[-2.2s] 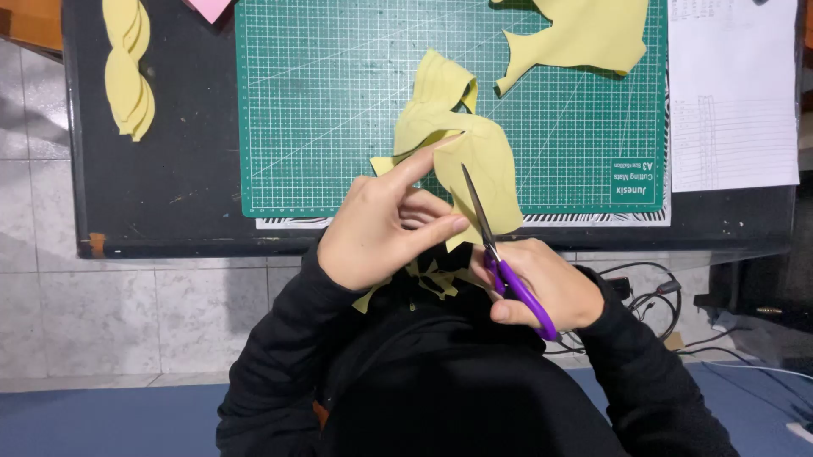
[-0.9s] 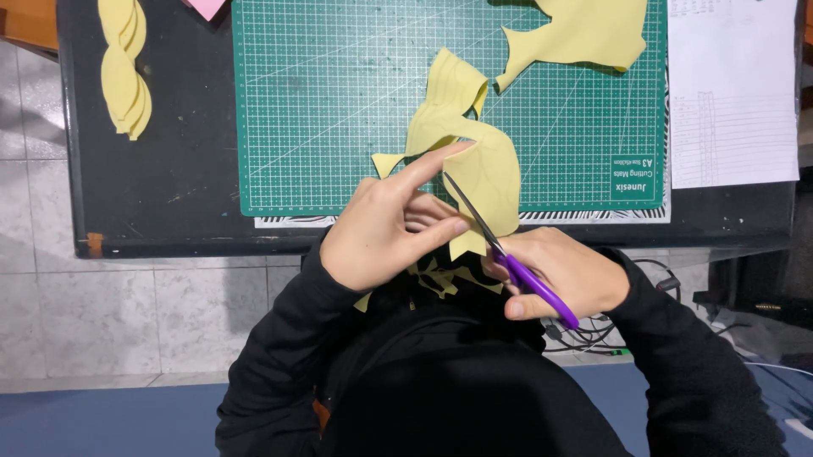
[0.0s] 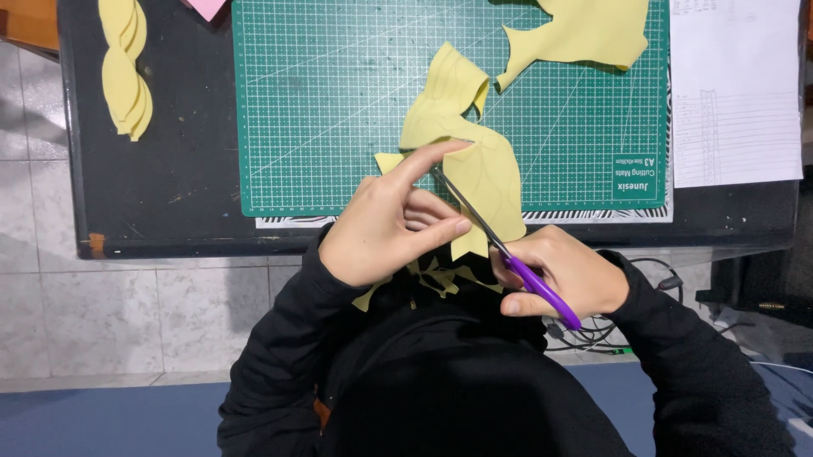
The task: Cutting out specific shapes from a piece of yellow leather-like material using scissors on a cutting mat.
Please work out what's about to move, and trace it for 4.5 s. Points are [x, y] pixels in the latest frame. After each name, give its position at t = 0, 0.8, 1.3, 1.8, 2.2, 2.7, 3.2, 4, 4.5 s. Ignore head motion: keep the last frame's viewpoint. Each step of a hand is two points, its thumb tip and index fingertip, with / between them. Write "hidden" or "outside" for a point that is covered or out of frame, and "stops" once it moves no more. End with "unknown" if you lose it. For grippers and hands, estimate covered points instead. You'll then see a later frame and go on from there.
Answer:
purple-handled scissors: [503, 253] [481, 257] [475, 261] [475, 265] [475, 265] [479, 265] stops
yellow leather-like strip: [464, 137] [447, 133] [441, 136] [442, 139] [443, 138] [445, 143] [447, 144] [442, 144] [451, 142]
left hand: [465, 233]/[466, 144] [453, 216]/[451, 213] [454, 222]/[452, 220] [455, 227]/[453, 224] [454, 226]/[453, 223] [457, 211]/[458, 210] [462, 211]/[461, 211] [460, 215]/[458, 218] [464, 218]/[459, 224]
right hand: [498, 311]/[524, 290] [459, 298]/[488, 294] [443, 297]/[466, 294] [444, 298]/[465, 296] [447, 298]/[476, 300] [445, 303]/[464, 292] [449, 299]/[474, 294] [451, 300]/[457, 301] [457, 302]/[460, 298]

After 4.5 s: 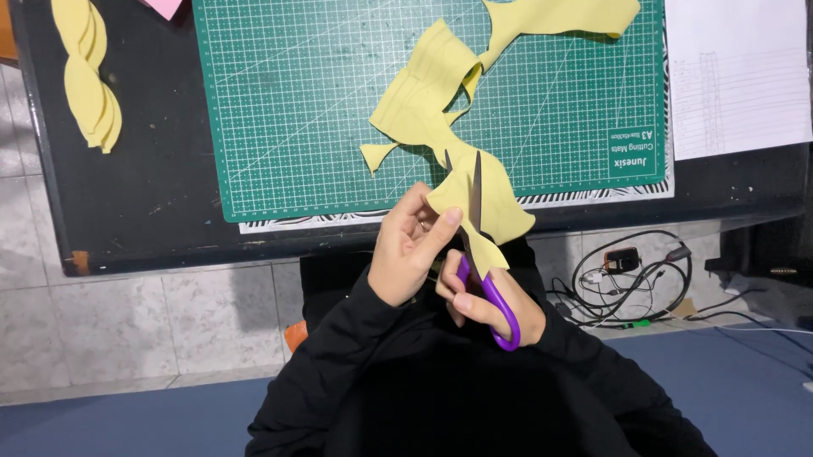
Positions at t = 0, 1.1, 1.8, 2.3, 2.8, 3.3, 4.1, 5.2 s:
purple-handled scissors: [479, 260] [482, 261] [487, 261] [477, 265] [482, 259] [486, 261] [486, 259] [532, 162]
yellow leather-like strip: [437, 132] [441, 134] [442, 139] [436, 141] [437, 145] [437, 147] [439, 150] [424, 138]
left hand: [455, 211]/[451, 217] [457, 210]/[456, 213] [462, 214]/[461, 220] [444, 205]/[452, 212] [451, 215]/[459, 220] [450, 215]/[456, 227] [453, 221]/[459, 228] [460, 197]/[454, 197]
right hand: [451, 300]/[457, 294] [463, 295]/[469, 300] [479, 292]/[475, 299] [465, 303]/[477, 309] [474, 307]/[474, 302] [478, 310]/[492, 310] [477, 303]/[493, 301] [481, 210]/[485, 190]

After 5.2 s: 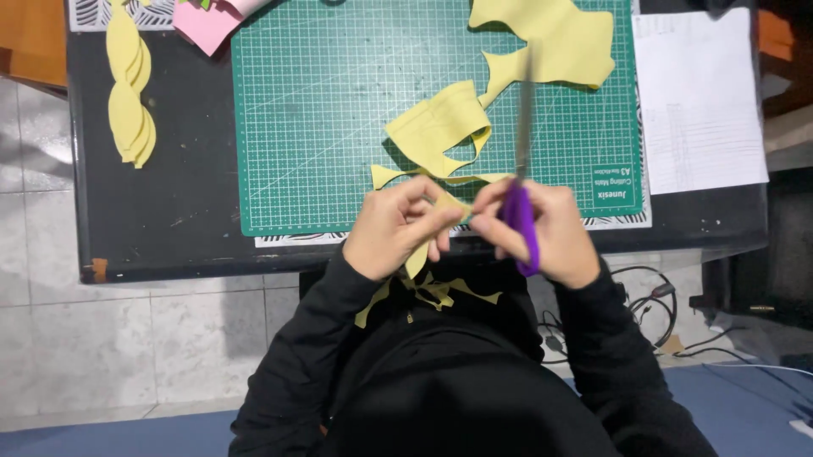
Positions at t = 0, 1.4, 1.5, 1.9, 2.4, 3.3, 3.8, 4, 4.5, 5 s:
purple-handled scissors: [520, 184] [476, 251] [477, 252] [480, 253] [484, 253] [486, 260] [486, 250] stops
yellow notched bow-tail cutout: [440, 216] [422, 188] [422, 188] [422, 190] [430, 195] [433, 203] [442, 228] [444, 231] [449, 233] [450, 234]
left hand: [458, 212]/[452, 213] [447, 203]/[443, 207] [448, 204]/[444, 207] [453, 204]/[447, 212] [464, 205]/[456, 212] [465, 219]/[454, 211] [477, 214]/[472, 215] [469, 215]/[471, 215] [480, 217]/[479, 214] [478, 220]/[478, 217]
right hand: [475, 226]/[479, 208] [458, 316]/[460, 284] [458, 319]/[462, 285] [458, 312]/[474, 291] [460, 318]/[475, 291] [459, 318]/[481, 297] [459, 314]/[467, 292] [461, 314]/[467, 289] [455, 305]/[472, 290] [444, 299]/[472, 296]

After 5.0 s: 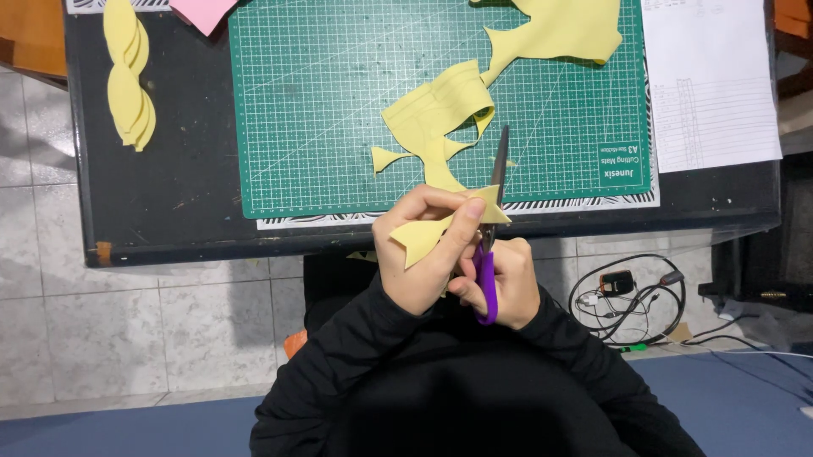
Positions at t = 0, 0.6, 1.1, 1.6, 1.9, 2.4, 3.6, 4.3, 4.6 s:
purple-handled scissors: [488, 241] [579, 211] [590, 197] [598, 192] [597, 178] [568, 238] [496, 193] [519, 182] [529, 183]
yellow leather-like strip: [431, 146] [431, 146] [431, 146] [431, 146] [431, 146] [431, 146] [405, 140] [408, 130] [416, 130]
yellow notched bow-tail cutout: [448, 222] [273, 182] [105, 101] stops
left hand: [477, 207]/[477, 205] [293, 177]/[267, 152] unknown
right hand: [444, 289]/[472, 286] [523, 237]/[547, 245] [539, 224]/[557, 213] [543, 220]/[563, 210] [540, 203]/[561, 192] [528, 258]/[540, 241] [443, 224]/[472, 223] [470, 208]/[490, 208] [474, 206]/[497, 211]

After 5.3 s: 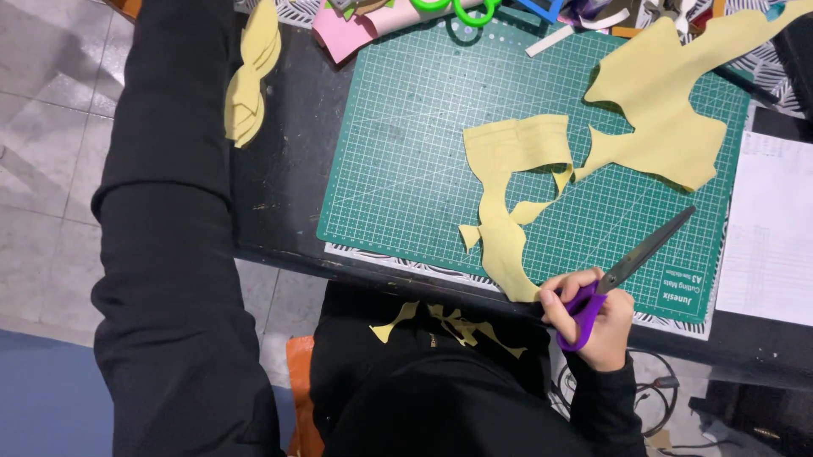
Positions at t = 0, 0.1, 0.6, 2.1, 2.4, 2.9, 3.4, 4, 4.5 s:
purple-handled scissors: [601, 287] [599, 290] [602, 291] [561, 332] [534, 334] [535, 327] [538, 333] [540, 341] [546, 339]
yellow leather-like strip: [494, 193] [494, 195] [494, 193] [499, 186] [506, 184] [505, 189] [507, 190] [505, 198] [517, 205]
left hand: [344, 161]/[340, 159] [361, 153]/[356, 151] [427, 221]/[424, 216] [530, 281]/[526, 256] [542, 279]/[533, 251] [544, 283]/[534, 252] [543, 285]/[533, 242] [538, 293]/[533, 255] [545, 298]/[537, 257]
right hand: [541, 290]/[563, 305] [540, 291]/[562, 305] [542, 292]/[564, 304] [534, 377]/[524, 349] [517, 390]/[502, 353] [510, 378]/[501, 345] [512, 379]/[511, 359] [508, 384]/[519, 376] [523, 387]/[524, 367]

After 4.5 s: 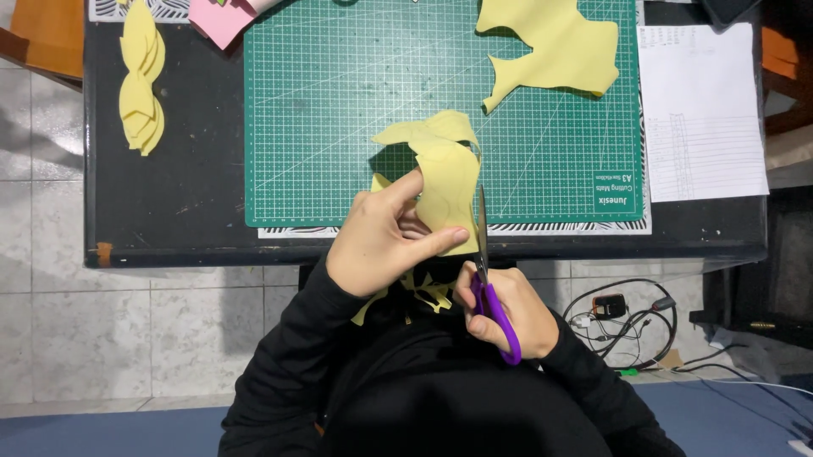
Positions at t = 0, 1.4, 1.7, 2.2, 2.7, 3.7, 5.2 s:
yellow leather-like strip: [440, 157] [453, 165] [457, 167] [466, 173] [462, 173] [462, 173] [455, 179]
left hand: [464, 236]/[451, 199] [465, 247]/[459, 187] [462, 253]/[463, 188] [453, 249]/[460, 177] [450, 250]/[455, 179] [445, 232]/[447, 168] [462, 254]/[448, 172]
right hand: [465, 328]/[474, 311] [480, 335]/[497, 313] [485, 341]/[507, 319] [490, 339]/[509, 313] [487, 335]/[509, 311] [475, 325]/[508, 317] [467, 319]/[474, 314]

